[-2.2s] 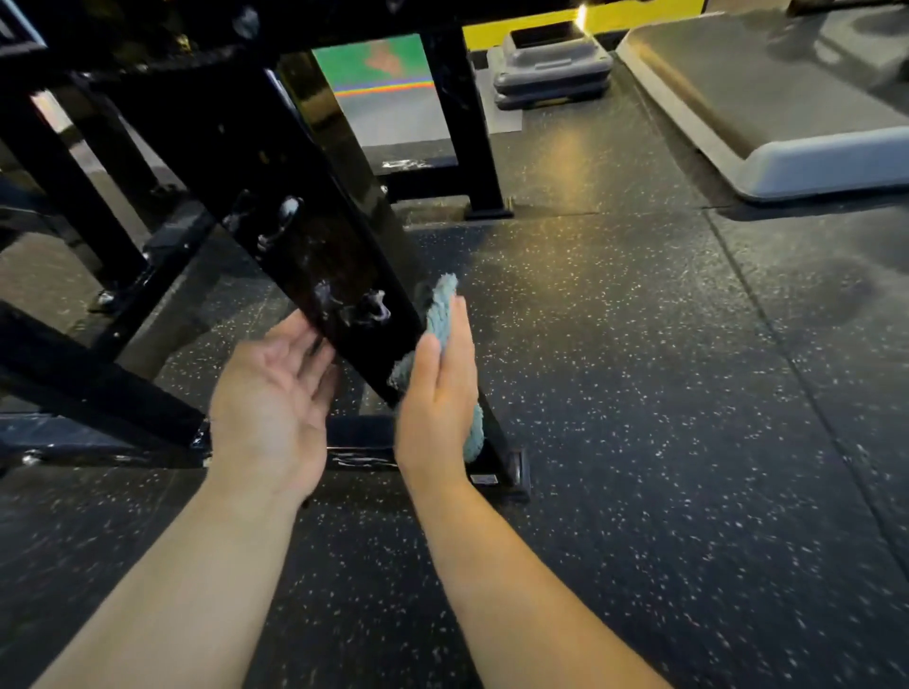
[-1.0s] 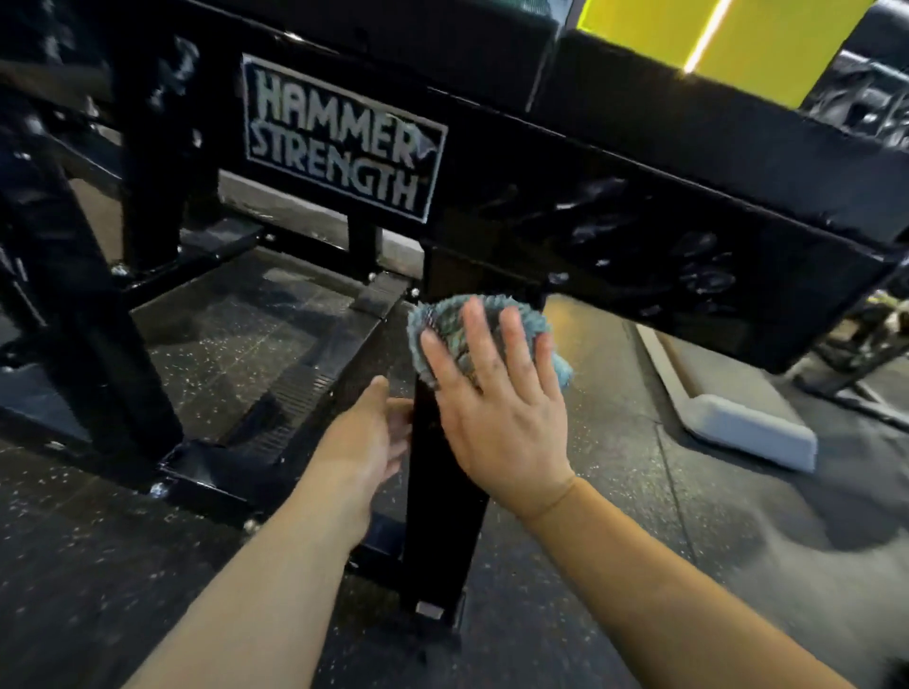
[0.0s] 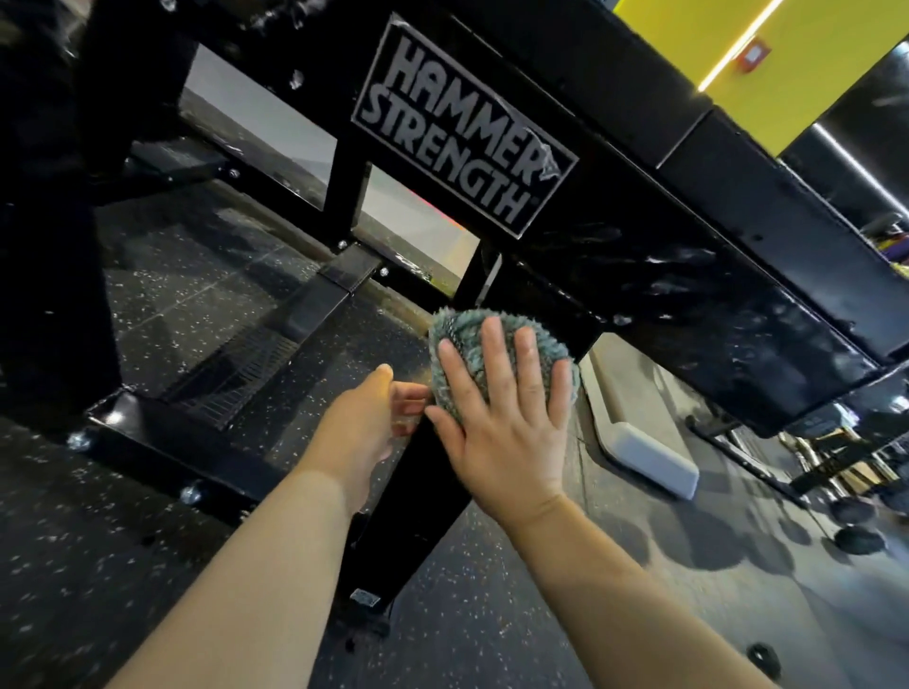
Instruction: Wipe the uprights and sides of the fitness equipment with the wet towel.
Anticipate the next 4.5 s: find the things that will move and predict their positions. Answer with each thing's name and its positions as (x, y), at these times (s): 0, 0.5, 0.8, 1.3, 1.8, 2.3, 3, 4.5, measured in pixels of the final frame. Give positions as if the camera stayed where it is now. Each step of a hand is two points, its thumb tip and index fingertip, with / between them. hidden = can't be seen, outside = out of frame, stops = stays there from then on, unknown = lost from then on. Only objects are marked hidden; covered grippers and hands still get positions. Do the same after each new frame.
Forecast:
blue-green fluffy towel: (497, 358) (458, 442) (519, 306) (508, 325) (498, 354) (427, 484) (504, 343) (703, 291)
left hand: (386, 365)/(436, 391) (375, 376)/(429, 399) (380, 379)/(428, 391) (381, 373)/(428, 390) (366, 381)/(414, 400) (365, 383)/(409, 414) (403, 314)/(455, 348) (536, 264)/(537, 180)
right hand: (431, 398)/(445, 335) (418, 472)/(403, 419) (464, 344)/(476, 276) (454, 353)/(469, 285) (441, 374)/(455, 315) (407, 513)/(376, 468) (446, 369)/(461, 311) (607, 282)/(692, 190)

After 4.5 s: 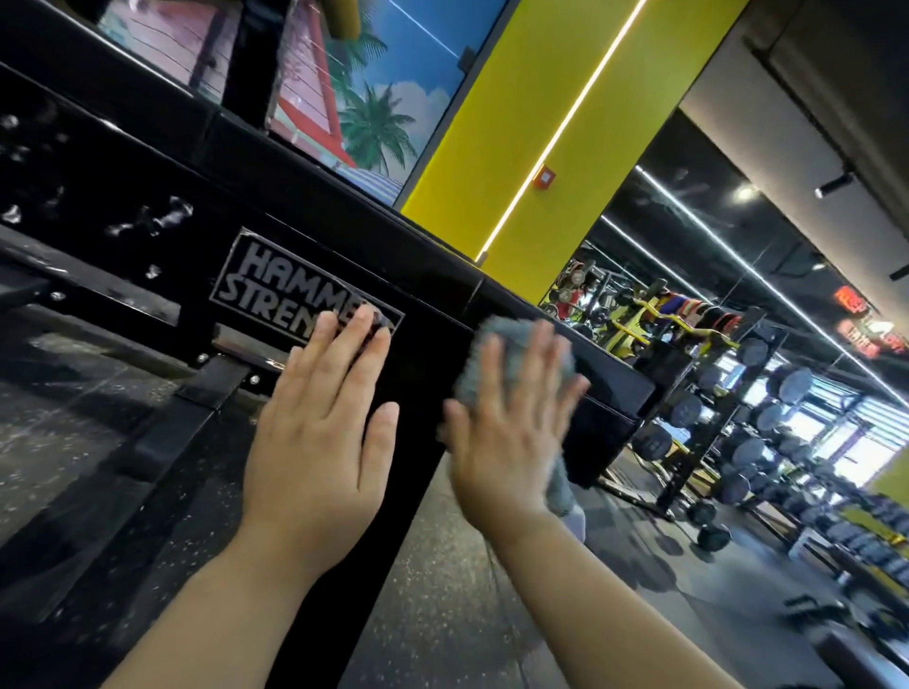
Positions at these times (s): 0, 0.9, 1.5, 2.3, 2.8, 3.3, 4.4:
blue-green fluffy towel: (514, 391) (539, 414) (351, 320) (98, 162) (95, 164) (82, 187) (112, 218)
left hand: (386, 396)/(379, 327) (285, 357)/(282, 298) (78, 300)/(80, 228) outside outside outside outside
right hand: (449, 391)/(491, 322) (486, 419)/(502, 364) (291, 345)/(264, 259) (23, 232)/outside (4, 225)/outside outside (60, 257)/(33, 152)

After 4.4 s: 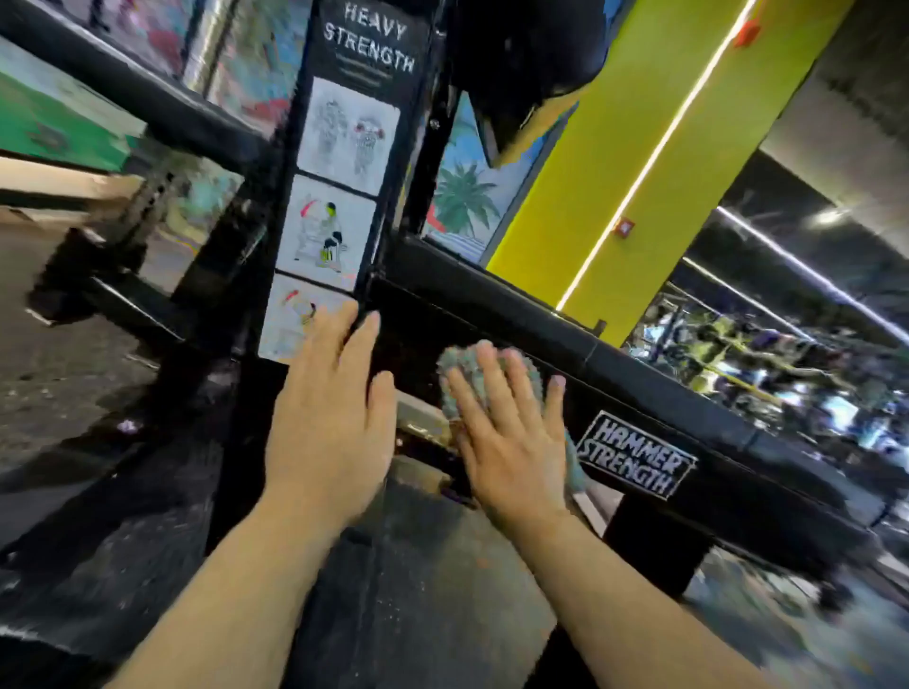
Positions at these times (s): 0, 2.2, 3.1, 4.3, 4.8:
blue-green fluffy towel: (500, 398) (555, 439) (729, 481) (687, 605) (614, 682)
left hand: (387, 370)/(370, 319) (551, 430)/(567, 400) (696, 564)/(676, 504) (562, 611)/(594, 604) (532, 627)/(551, 622)
right hand: (459, 422)/(458, 361) (551, 437)/(547, 393) (700, 499)/(752, 459) (628, 566)/(676, 537) (587, 642)/(630, 629)

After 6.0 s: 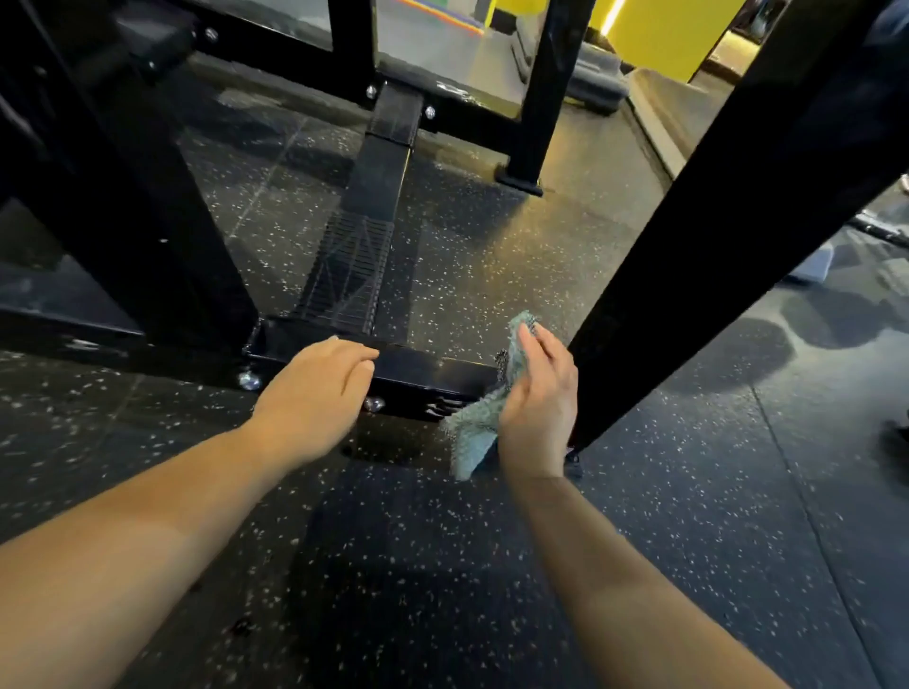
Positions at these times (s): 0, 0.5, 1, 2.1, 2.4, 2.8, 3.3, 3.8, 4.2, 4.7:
blue-green fluffy towel: (490, 401) (397, 334) (399, 328) (457, 398) (506, 364) (486, 395) (473, 400) (486, 408) (407, 390) (426, 395)
left hand: (368, 355)/(380, 344) (359, 346)/(361, 345) (329, 328)/(342, 321) (265, 372)/(290, 361) (354, 382)/(362, 345) (374, 399)/(367, 363) (373, 393)/(366, 359) (371, 398)/(365, 360) (365, 395)/(365, 363) (382, 390)/(376, 332)
right hand: (539, 370)/(536, 327) (363, 371)/(393, 323) (349, 346)/(372, 304) (470, 395)/(457, 353) (523, 362)/(515, 326) (486, 405)/(475, 387) (470, 431)/(471, 355) (483, 427)/(473, 345) (408, 401)/(403, 321) (425, 408)/(430, 328)

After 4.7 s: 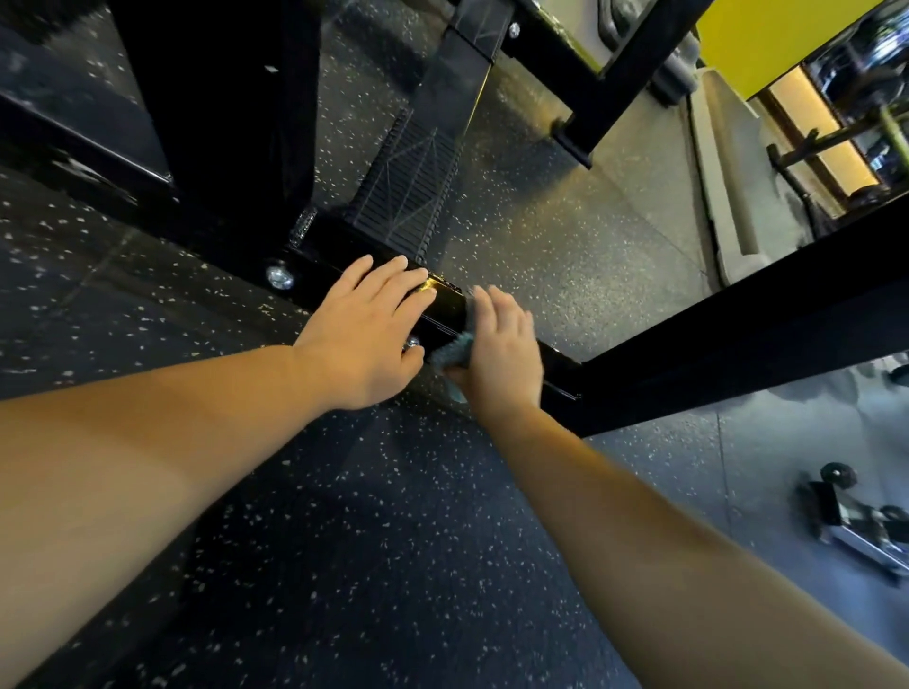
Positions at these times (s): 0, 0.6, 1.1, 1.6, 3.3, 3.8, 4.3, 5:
blue-green fluffy towel: (457, 348) (451, 346) (451, 346) (487, 358) (472, 352) (506, 375) (540, 398) (430, 303)
left hand: (431, 333)/(437, 268) (437, 351)/(438, 270) (433, 349)/(437, 272) (427, 349)/(435, 275) (423, 323)/(433, 276) (443, 340)/(434, 273) (442, 335)/(440, 276) (289, 241)/(328, 252)
right hand: (450, 361)/(482, 280) (446, 351)/(477, 271) (438, 355)/(476, 268) (452, 387)/(507, 288) (489, 361)/(492, 297) unknown

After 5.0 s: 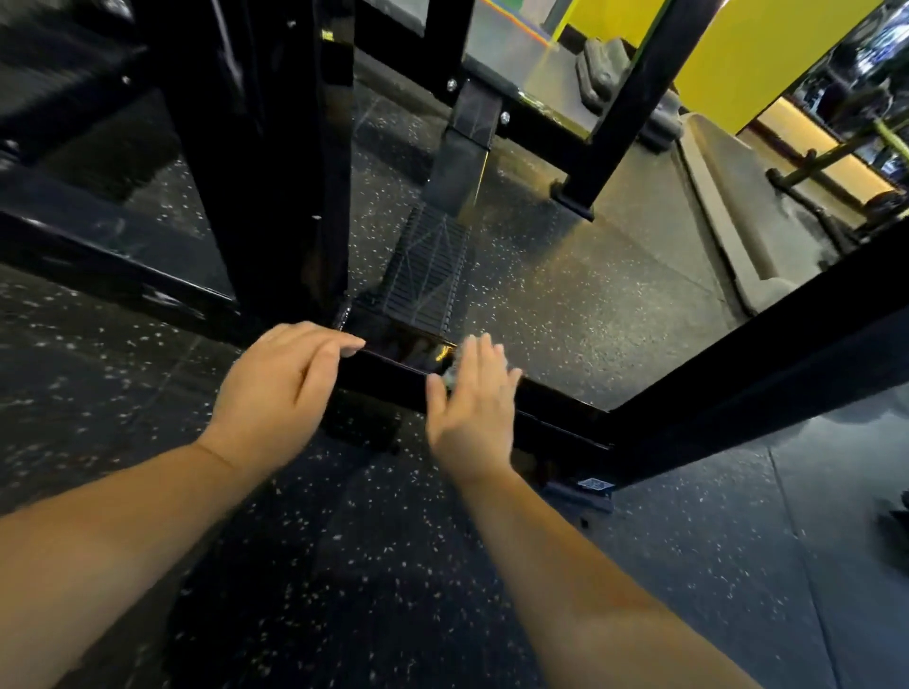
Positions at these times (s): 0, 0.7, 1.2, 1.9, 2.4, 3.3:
blue-green fluffy towel: (454, 369) (390, 333) (420, 365) (420, 364) (407, 360) (285, 229)
left hand: (331, 339)/(362, 339) (216, 314)/(253, 315) (271, 340)/(304, 347) (307, 358)/(324, 354) (297, 339)/(312, 339) outside/(234, 59)
right hand: (437, 368)/(475, 328) (359, 347)/(394, 290) (408, 430)/(416, 343) (421, 383)/(425, 304) (444, 385)/(415, 313) (305, 143)/(345, 161)

